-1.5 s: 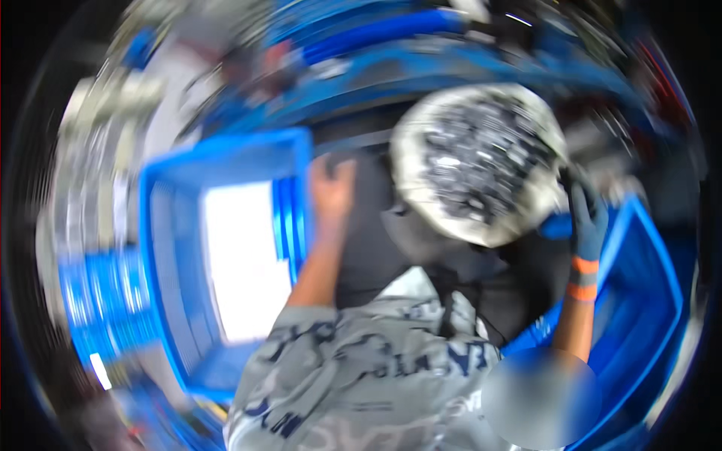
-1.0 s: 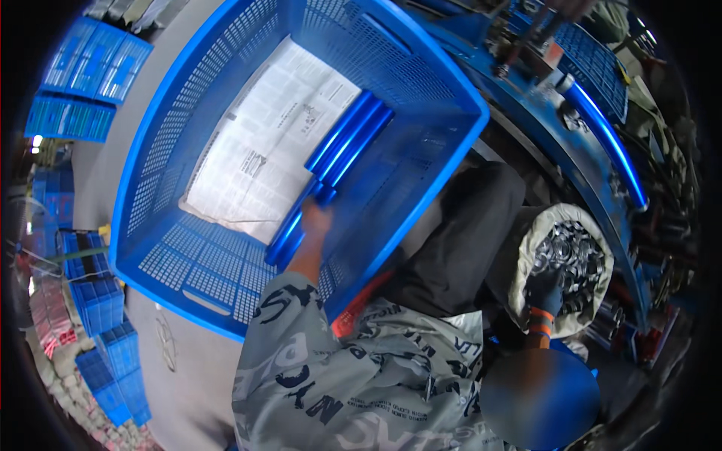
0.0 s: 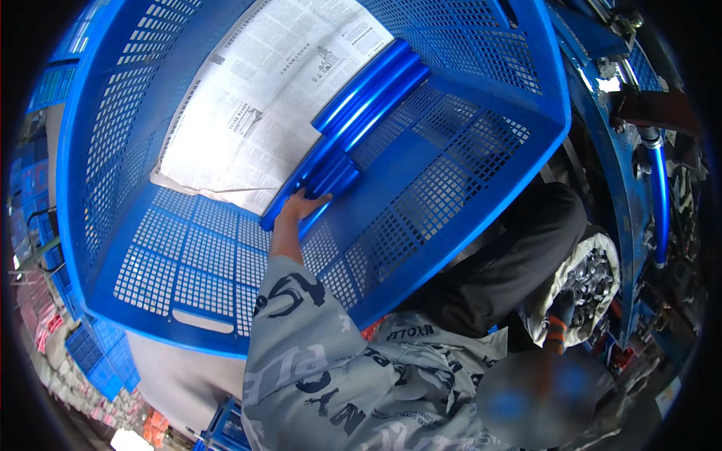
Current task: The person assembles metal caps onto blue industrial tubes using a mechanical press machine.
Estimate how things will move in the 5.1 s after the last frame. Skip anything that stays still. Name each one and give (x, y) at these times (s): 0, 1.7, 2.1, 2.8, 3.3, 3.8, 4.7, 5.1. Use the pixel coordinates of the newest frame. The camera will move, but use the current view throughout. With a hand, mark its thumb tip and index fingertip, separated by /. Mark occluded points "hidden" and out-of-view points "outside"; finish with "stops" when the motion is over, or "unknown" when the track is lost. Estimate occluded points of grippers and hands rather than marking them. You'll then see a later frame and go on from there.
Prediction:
blue metal tube: (660, 197) (660, 197) (660, 197) (660, 197) (660, 197) (660, 197) (660, 197) (705, 202)
blue metal tube: (296, 186) (612, 313) (644, 359) (639, 350) (676, 347) (646, 328) (645, 249) (646, 242)
blue metal tube: (319, 192) (555, 221) (548, 237) stops
silver ring cap: hidden (602, 354) (619, 360) (619, 350) hidden (678, 223) (602, 134) (623, 133)
silver ring cap: hidden hidden (613, 336) (607, 333) (612, 333) (617, 336) (651, 290) (647, 288)
silver ring cap: hidden (582, 366) (598, 377) (595, 369) (598, 375) (604, 377) (665, 237) (681, 248)
left hand: (321, 198)/(295, 197) (590, 301)/(603, 298) (625, 328)/(644, 322) (611, 330)/(632, 322) (664, 327)/(671, 296) (655, 299)/(649, 279) (634, 223)/(627, 206) (640, 222)/(631, 202)
right hand: (560, 289)/(564, 288) (595, 358)/(598, 337) (611, 373)/(620, 338) (604, 360)/(618, 336) (615, 362)/(621, 344) (615, 374)/(630, 334) (658, 242)/(672, 235) (685, 250)/(700, 251)

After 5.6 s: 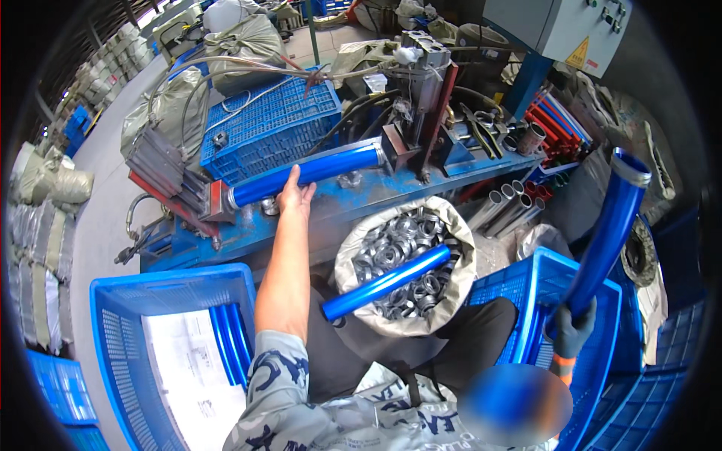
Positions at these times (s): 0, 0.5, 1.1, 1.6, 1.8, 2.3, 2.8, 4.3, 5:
blue metal tube: (606, 242) (557, 338) (529, 319) (552, 325) (552, 325) hidden hidden hidden hidden
blue metal tube: (305, 171) (332, 167) (315, 167) stops
blue metal tube: (387, 283) (387, 283) (375, 256) (343, 227) (318, 269) (326, 306) (323, 326) (291, 306) (311, 315)
silver ring cap: (231, 200) hidden hidden hidden (245, 196) stops
silver ring cap: hidden hidden hidden hidden hidden hidden (412, 307) (299, 236) (212, 323)
left hand: (300, 167)/(300, 172) (311, 178)/(305, 178) (406, 288)/(404, 260) (381, 262)/(374, 227) (349, 303)/(330, 263) (329, 338)/(314, 304) (327, 346)/(327, 316) (321, 342)/(299, 307) (283, 321)/(286, 305)
right hand: (565, 309)/(586, 290) (539, 351)/(550, 349) (523, 335)/(531, 335) (540, 258)/(549, 245) (425, 286)/(417, 266) (395, 295)/(394, 289) (419, 296)/(409, 295) (402, 302)/(402, 278) (426, 303)/(416, 292)

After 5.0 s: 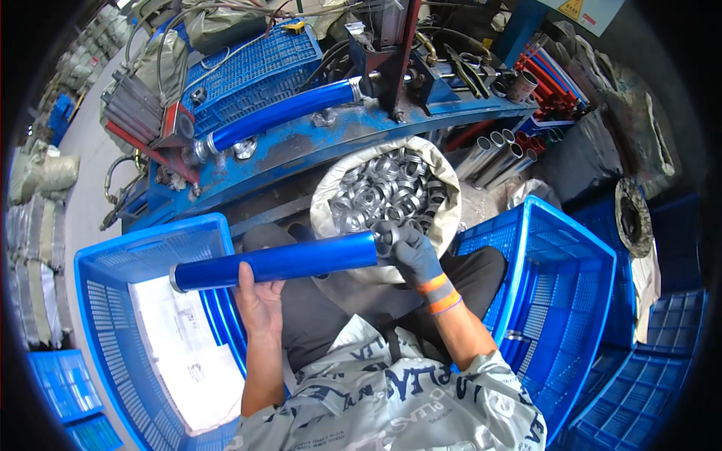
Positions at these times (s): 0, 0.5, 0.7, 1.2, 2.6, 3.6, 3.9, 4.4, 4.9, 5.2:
blue metal tube: (282, 112) (282, 112) (282, 112) (278, 115) (537, 305) (533, 287) hidden hidden hidden hidden
blue metal tube: (276, 263) (260, 267) (255, 259) (221, 249) (284, 102) (277, 116) stops
silver ring cap: (176, 277) (163, 292) (161, 285) (152, 292) hidden hidden (207, 148) stops
silver ring cap: (384, 240) (366, 243) (361, 232) (302, 207) hidden hidden (351, 91) stops
left hand: (243, 268)/(248, 251) (237, 274)/(237, 257) (236, 265)/(236, 250) (206, 259)/(219, 240) (284, 106)/(294, 108) (464, 172)/(461, 146) (473, 182)/(465, 154) (396, 222)/(395, 201) (328, 240)/(329, 224) (220, 295)/(210, 293)
right hand: (397, 244)/(385, 233) (367, 259)/(367, 222) (359, 242)/(358, 213) (316, 104)/(313, 80) (531, 330)/(550, 323) (559, 253)/(560, 249) (497, 308)/(481, 279) (424, 242)/(427, 217) (331, 293)/(315, 272) (415, 222)/(425, 190)

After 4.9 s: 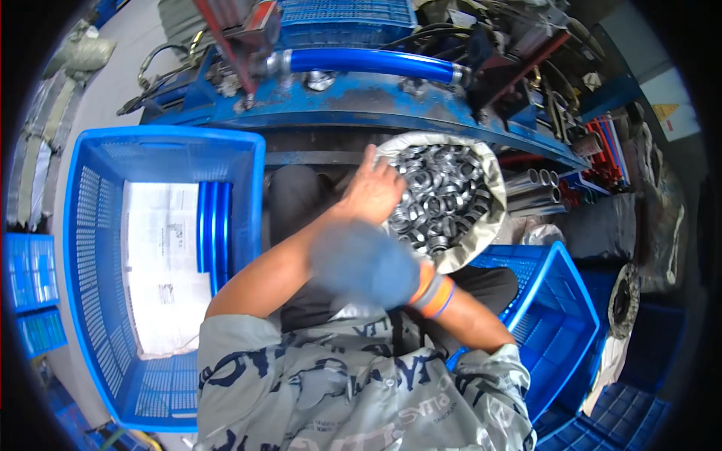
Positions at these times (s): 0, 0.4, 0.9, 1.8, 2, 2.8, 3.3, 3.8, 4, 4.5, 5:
blue metal tube: hidden (209, 302) (198, 324) (156, 187) (225, 148) (353, 224) (284, 171) (312, 197) (356, 178) (368, 190) (355, 189)
silver ring cap: hidden hidden hidden hidden hidden (441, 225) (298, 107) (197, 180) (232, 170) (229, 182) (217, 188)
silver ring cap: hidden hidden hidden hidden hidden hidden hidden hidden (444, 180) (464, 199) (447, 201)
left hand: (388, 198)/(395, 183) (235, 213)/(224, 206) (206, 293)/(203, 298) (151, 179)/(127, 182) (232, 181)/(219, 144) (343, 236)/(371, 203) (294, 214)/(283, 162) (254, 179)/(274, 172) (288, 168)/(304, 162) (298, 179)/(307, 164) (286, 181)/(297, 166)
right hand: (376, 253)/(371, 224) (458, 216)/(478, 190) (423, 229)/(430, 225) (435, 220)/(447, 214) (452, 203)/(441, 193) (432, 254)/(443, 203) (440, 162)/(458, 144) (446, 187)/(442, 192) (474, 196)/(445, 185) (490, 212)/(469, 197) (443, 219)/(449, 209)

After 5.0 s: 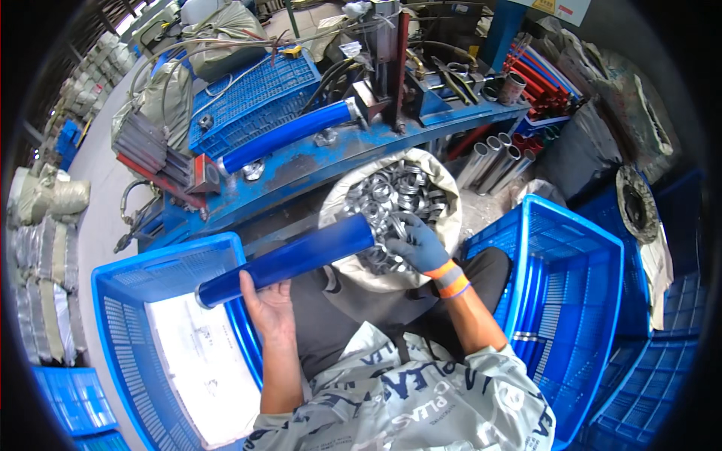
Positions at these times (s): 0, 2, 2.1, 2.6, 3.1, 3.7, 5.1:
blue metal tube: (287, 133) (315, 42) (364, 21) (546, 182) (568, 283) (548, 287) hidden
blue metal tube: (287, 262) (257, 216) (273, 199) (279, 142) (274, 120) (298, 139) (298, 139)
silver ring cap: (222, 166) outside outside (563, 74) (585, 241) (556, 253) hidden
silver ring cap: (202, 297) (185, 255) (195, 231) (214, 177) hidden hidden hidden
silver ring cap: (386, 229) (349, 184) (365, 172) (350, 117) hidden hidden hidden
left hand: (243, 275)/(252, 259) (245, 226)/(248, 220) (257, 207)/(258, 204) (273, 137)/(277, 152) (247, 120)/(259, 124) (269, 241)/(255, 244) (254, 323)/(238, 316)
right hand: (389, 246)/(393, 234) (320, 120)/(330, 85) (350, 115)/(359, 81) (513, 246)/(523, 223) (553, 306)/(572, 303) (544, 299)/(558, 301) (575, 232)/(585, 225)

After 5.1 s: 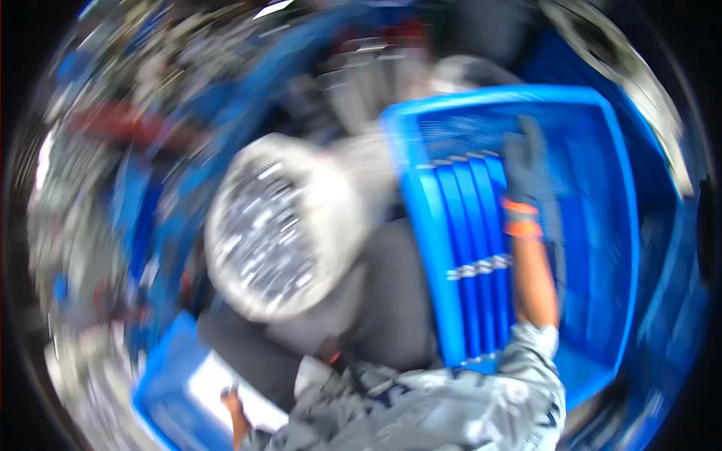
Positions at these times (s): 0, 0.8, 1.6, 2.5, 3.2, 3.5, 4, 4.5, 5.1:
blue metal tube: hidden (310, 424) (315, 404) (314, 402) (327, 424) (323, 419) (306, 430) (220, 423) (211, 287)
blue metal tube: hidden (290, 425) (290, 425) (290, 425) (301, 425) (301, 422) (303, 441) (198, 418) (232, 277)
left hand: (238, 383)/(227, 382) (306, 406)/(301, 412) (301, 397)/(313, 399) (318, 405)/(313, 403) (329, 416)/(337, 420) (330, 416)/(335, 419) (295, 426)/(305, 422) (240, 423)/(226, 418) (248, 290)/(230, 270)
right hand: (512, 140)/(524, 122) (319, 289)/(303, 275) (347, 269)/(341, 258) (335, 272)/(341, 261) (329, 271)/(334, 256) (308, 285)/(311, 272) (305, 273)/(311, 262) (303, 267)/(300, 258) (292, 304)/(301, 287)

